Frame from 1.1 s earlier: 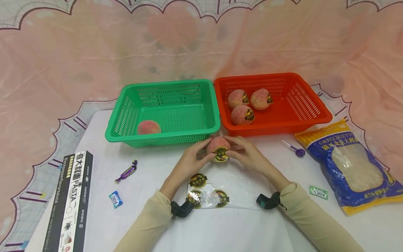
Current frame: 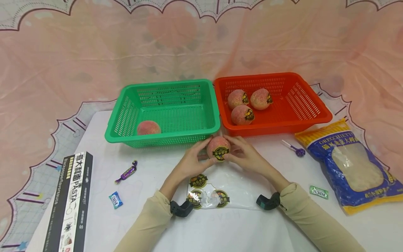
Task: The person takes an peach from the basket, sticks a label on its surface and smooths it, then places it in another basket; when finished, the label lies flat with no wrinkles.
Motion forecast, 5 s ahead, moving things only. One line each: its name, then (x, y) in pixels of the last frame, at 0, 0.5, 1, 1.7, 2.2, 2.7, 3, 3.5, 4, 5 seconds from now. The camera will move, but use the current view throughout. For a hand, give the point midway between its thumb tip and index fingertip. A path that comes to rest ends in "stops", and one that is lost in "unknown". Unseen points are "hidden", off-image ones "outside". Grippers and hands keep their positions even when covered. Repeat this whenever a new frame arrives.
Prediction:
pink peach: (219, 148) (218, 149) (218, 149) (217, 156) (222, 154) (240, 128) (256, 108) (269, 101) (274, 105) (270, 117)
round black and gold label: (220, 153) (220, 154) (220, 155) (225, 161) (231, 160) (251, 130) (267, 105) (280, 99) (284, 104) (279, 113)
left hand: (211, 149) (213, 147) (210, 147) (215, 152) (222, 150) (240, 122) (254, 100) (269, 96) (272, 99) (267, 106)
right hand: (220, 147) (219, 146) (221, 146) (237, 135) (284, 121) (303, 119) stops

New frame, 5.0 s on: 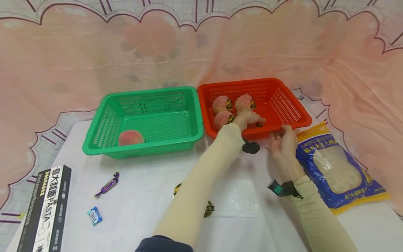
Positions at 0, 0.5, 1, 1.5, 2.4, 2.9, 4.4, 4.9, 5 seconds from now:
pink peach: (131, 139) (131, 139) (131, 139) (131, 139) (131, 139) (131, 139) (150, 121) (170, 126) (175, 129)
left hand: (250, 111) (249, 109) (201, 132) (140, 150) (118, 150) (120, 149) stops
right hand: (284, 123) (284, 123) (278, 129) (231, 124) (141, 125) (130, 134) (146, 117) (167, 122) (173, 126)

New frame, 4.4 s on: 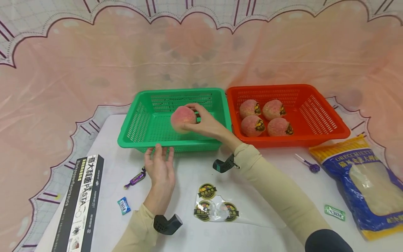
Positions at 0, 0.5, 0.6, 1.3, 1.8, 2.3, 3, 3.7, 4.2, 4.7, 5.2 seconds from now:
pink peach: (183, 120) (205, 126) (210, 130) (236, 161) (233, 165) (230, 163) stops
round black and gold label: (207, 191) (207, 191) (207, 191) (207, 191) (207, 191) (205, 190) (217, 182) (233, 174) (232, 167) stops
left hand: (153, 143) (153, 143) (152, 143) (156, 144) (205, 174) (206, 188) (207, 177) (226, 169) (222, 169) (216, 163) (224, 155)
right hand: (179, 116) (202, 123) (208, 126) (232, 158) (229, 164) (232, 168) (236, 165) (231, 170) (235, 168) (233, 160) (229, 156)

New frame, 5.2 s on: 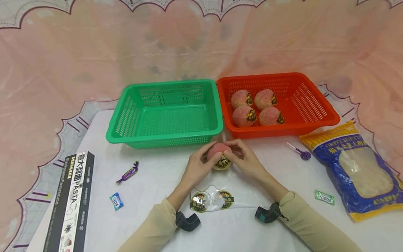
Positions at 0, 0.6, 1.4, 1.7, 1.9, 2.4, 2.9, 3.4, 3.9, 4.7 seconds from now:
pink peach: (220, 155) (219, 154) (222, 157) (222, 157) (223, 157) (237, 152) (274, 104) (286, 89) (292, 96) (292, 108)
round black and gold label: (221, 161) (221, 158) (223, 161) (222, 161) (224, 162) (236, 159) (277, 107) (291, 88) (298, 97) (296, 111)
left hand: (215, 148) (216, 146) (220, 149) (221, 150) (222, 150) (234, 144) (268, 94) (282, 80) (289, 89) (291, 106)
right hand: (221, 148) (219, 152) (224, 148) (234, 144) (261, 134) (286, 124) (286, 126) (286, 126) (285, 128) (292, 128)

